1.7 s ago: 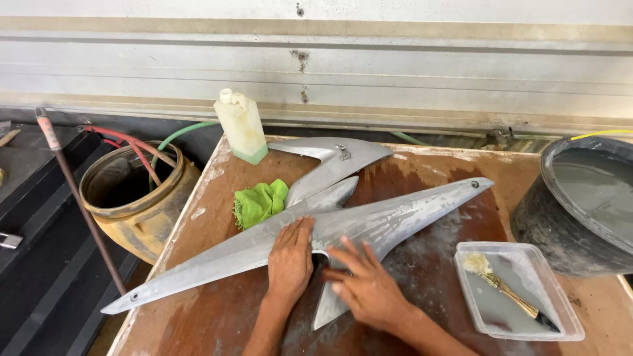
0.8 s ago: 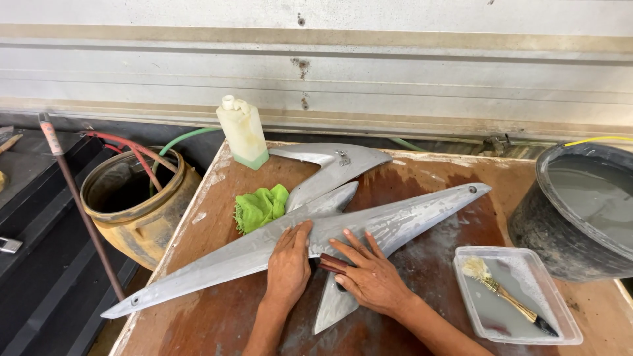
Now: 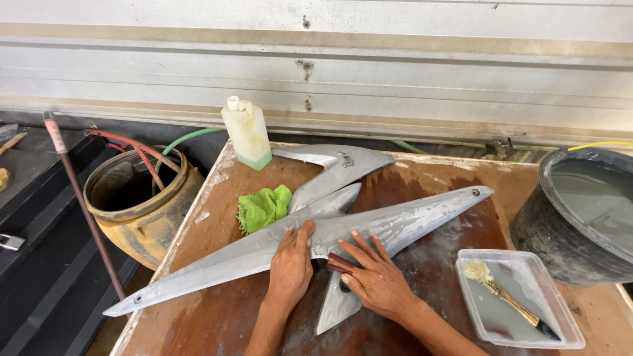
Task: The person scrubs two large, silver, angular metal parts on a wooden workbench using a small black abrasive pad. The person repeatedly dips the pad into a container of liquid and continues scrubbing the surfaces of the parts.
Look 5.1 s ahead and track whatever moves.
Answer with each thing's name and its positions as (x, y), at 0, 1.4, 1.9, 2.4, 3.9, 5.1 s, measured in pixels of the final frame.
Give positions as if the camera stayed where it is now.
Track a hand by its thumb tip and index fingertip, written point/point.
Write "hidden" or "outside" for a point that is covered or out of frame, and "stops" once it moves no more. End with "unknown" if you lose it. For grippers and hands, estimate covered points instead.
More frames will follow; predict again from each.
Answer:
small dark reddish abrasive pad: (341, 264) (331, 259) (342, 257) (336, 280) (376, 252) (483, 274)
left hand: (307, 242)/(309, 224) (308, 243)/(309, 225) (309, 244)/(311, 225) (325, 255)/(321, 229) (341, 257)/(332, 232) (438, 290)/(444, 278)
right hand: (343, 277)/(336, 267) (334, 273)/(333, 268) (344, 273)/(336, 248) (337, 302)/(327, 273) (372, 271)/(374, 241) (476, 285)/(473, 273)

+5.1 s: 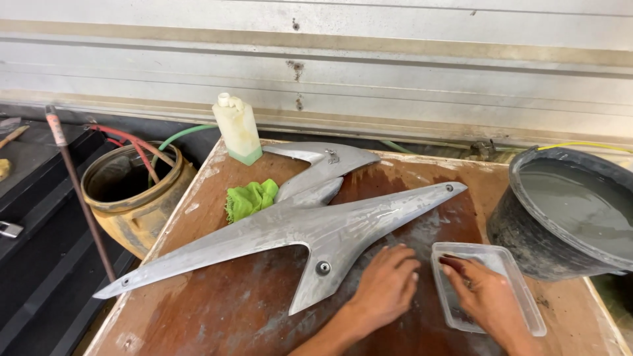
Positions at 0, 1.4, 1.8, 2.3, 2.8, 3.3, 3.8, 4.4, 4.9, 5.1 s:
long silver angular panel: (304, 223) (303, 224) (304, 224) (306, 223) (307, 223) (309, 229) (311, 231) (316, 227) (327, 227) (330, 228)
small dark reddish abrasive pad: (454, 263) (320, 271) (325, 259) (349, 226) (353, 220) (351, 220) (356, 219) (367, 213) (355, 226) (350, 230)
left hand: (410, 277)/(417, 266) (313, 227)/(311, 210) (313, 226)/(311, 211) (310, 227)/(309, 211) (296, 228)/(301, 213) (278, 223)/(260, 215) (284, 264)/(265, 215) (279, 268)/(261, 218) (313, 271)/(286, 220) (322, 266)/(302, 218)
right hand: (447, 274)/(445, 262) (319, 297)/(313, 263) (321, 281)/(318, 248) (339, 240)/(345, 213) (346, 232)/(353, 211) (344, 233)/(351, 210) (347, 236)/(356, 212) (357, 230)/(363, 207) (344, 248)/(344, 226) (347, 246)/(351, 222)

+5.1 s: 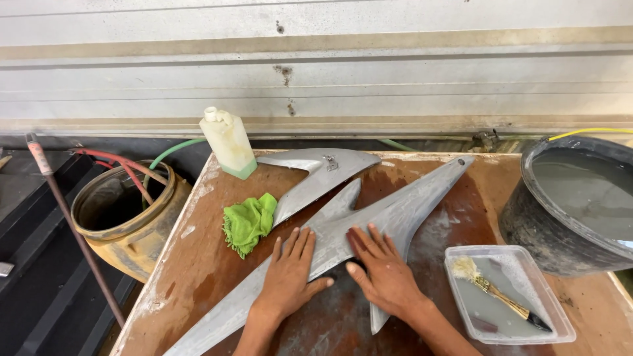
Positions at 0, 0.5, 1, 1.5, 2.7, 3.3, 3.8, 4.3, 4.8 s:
small dark reddish abrasive pad: (355, 243) (353, 248) (368, 248) (351, 249) (340, 251) (364, 241) (347, 254) (328, 268) (335, 262)
left hand: (330, 283)/(304, 233) (340, 271)/(325, 231) (329, 273)/(325, 231) (328, 273)/(323, 230) (327, 275)/(322, 233) (327, 275)/(323, 233) (325, 276)/(323, 232) (312, 282)/(313, 231) (315, 281)/(310, 232)
right hand: (354, 262)/(355, 234) (344, 274)/(349, 236) (351, 270)/(367, 240) (341, 272)/(347, 240) (334, 273)/(335, 247) (355, 260)/(364, 234) (336, 279)/(345, 244) (321, 299)/(325, 261) (329, 283)/(332, 248)

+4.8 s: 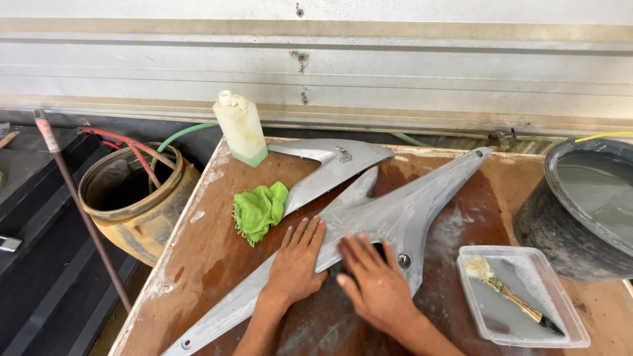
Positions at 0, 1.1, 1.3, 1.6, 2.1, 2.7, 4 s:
small dark reddish abrasive pad: (347, 254) (342, 248) (365, 230) (352, 240) (367, 227) (376, 236) (379, 249)
right hand: (340, 275)/(343, 240) (336, 270)/(337, 240) (359, 243)/(363, 219) (346, 253)/(346, 226) (361, 241)/(361, 215) (362, 256)/(375, 231) (359, 269)/(382, 239)

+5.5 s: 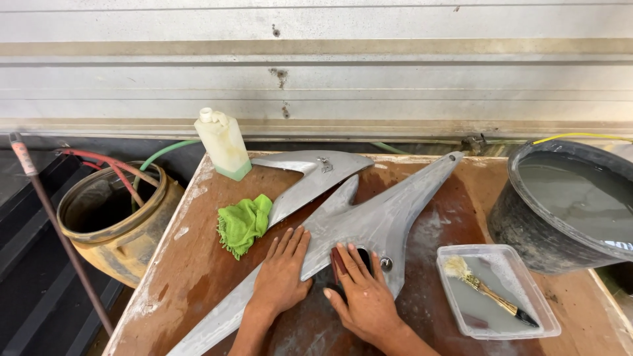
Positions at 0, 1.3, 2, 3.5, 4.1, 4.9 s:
small dark reddish abrasive pad: (338, 262) (330, 264) (337, 249) (316, 257) (345, 238) (337, 247)
right hand: (328, 291)/(335, 255) (322, 290)/(328, 254) (325, 271)/(336, 241) (313, 280)/(314, 251) (333, 254)/(343, 227) (331, 267)/(335, 238)

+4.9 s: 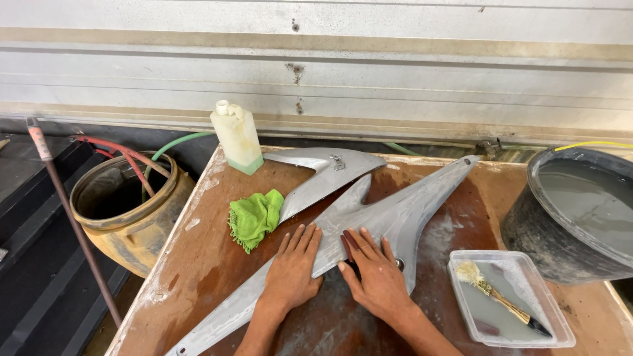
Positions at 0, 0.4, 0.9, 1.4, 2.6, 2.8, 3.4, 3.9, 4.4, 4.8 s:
small dark reddish abrasive pad: (349, 246) (342, 251) (337, 254) (346, 247) (338, 252) (314, 268) (335, 254) (339, 250) (343, 246) (354, 237)
left hand: (317, 277)/(317, 230) (315, 277)/(317, 231) (315, 276)/(317, 230) (318, 280)/(313, 231) (299, 283)/(293, 238) stops
right hand: (342, 265)/(347, 236) (336, 269)/(339, 240) (331, 274)/(334, 244) (338, 265)/(346, 236) (326, 276)/(340, 245) (308, 298)/(312, 260) (321, 282)/(335, 247) (329, 273)/(339, 243) (333, 266)/(343, 237) (344, 255)/(356, 230)

